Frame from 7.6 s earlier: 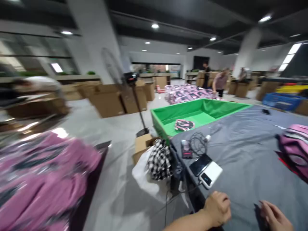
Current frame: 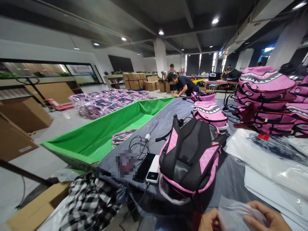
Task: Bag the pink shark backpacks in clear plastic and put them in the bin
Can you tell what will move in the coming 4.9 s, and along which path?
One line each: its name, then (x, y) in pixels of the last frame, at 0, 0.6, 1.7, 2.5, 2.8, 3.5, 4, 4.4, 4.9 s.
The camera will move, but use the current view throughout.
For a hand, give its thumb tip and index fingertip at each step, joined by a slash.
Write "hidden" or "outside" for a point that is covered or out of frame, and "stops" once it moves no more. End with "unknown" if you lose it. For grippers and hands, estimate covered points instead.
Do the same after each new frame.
small translucent plastic sheet: (238, 216) (225, 220) hidden hidden (234, 229) (231, 230) (225, 226) (225, 229) (227, 227)
left hand: outside/(228, 224) (211, 210)/(213, 214) unknown

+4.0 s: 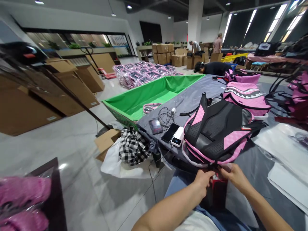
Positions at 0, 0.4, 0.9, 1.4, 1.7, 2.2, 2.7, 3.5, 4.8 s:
small translucent plastic sheet: (235, 196) (234, 198) (237, 197) (231, 193) (230, 193) (238, 201) (240, 203) (243, 202) (219, 178)
left hand: (218, 171)/(215, 172) (218, 170)/(213, 165) (220, 172)/(215, 170) (215, 166)/(210, 165) (212, 167)/(210, 169) (215, 169)/(212, 169) (215, 169)/(211, 171) (216, 167)/(217, 169) (175, 154)/(173, 153)
right hand: (218, 168)/(221, 173) (218, 168)/(223, 173) (219, 168)/(219, 172) (224, 167)/(220, 168) (216, 168)/(213, 171) (214, 175)/(211, 173) (218, 169)/(214, 170) (216, 168)/(217, 172) (216, 166)/(217, 170)

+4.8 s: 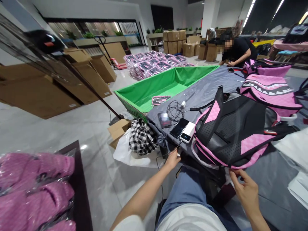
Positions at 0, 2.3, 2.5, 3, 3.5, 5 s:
small translucent plastic sheet: (232, 183) (229, 180) (229, 183) (236, 187) (235, 184) (246, 203)
left hand: (183, 151)/(181, 149) (222, 185)/(228, 183) unknown
right hand: (230, 170)/(230, 174) (228, 173)/(227, 173) (230, 171)/(228, 172) (230, 171)/(229, 172) (241, 179)/(239, 175) outside

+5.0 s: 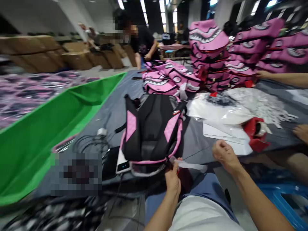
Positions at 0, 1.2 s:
small translucent plastic sheet: (190, 166) (185, 170)
right hand: (215, 145)/(217, 150) (176, 157)/(173, 158)

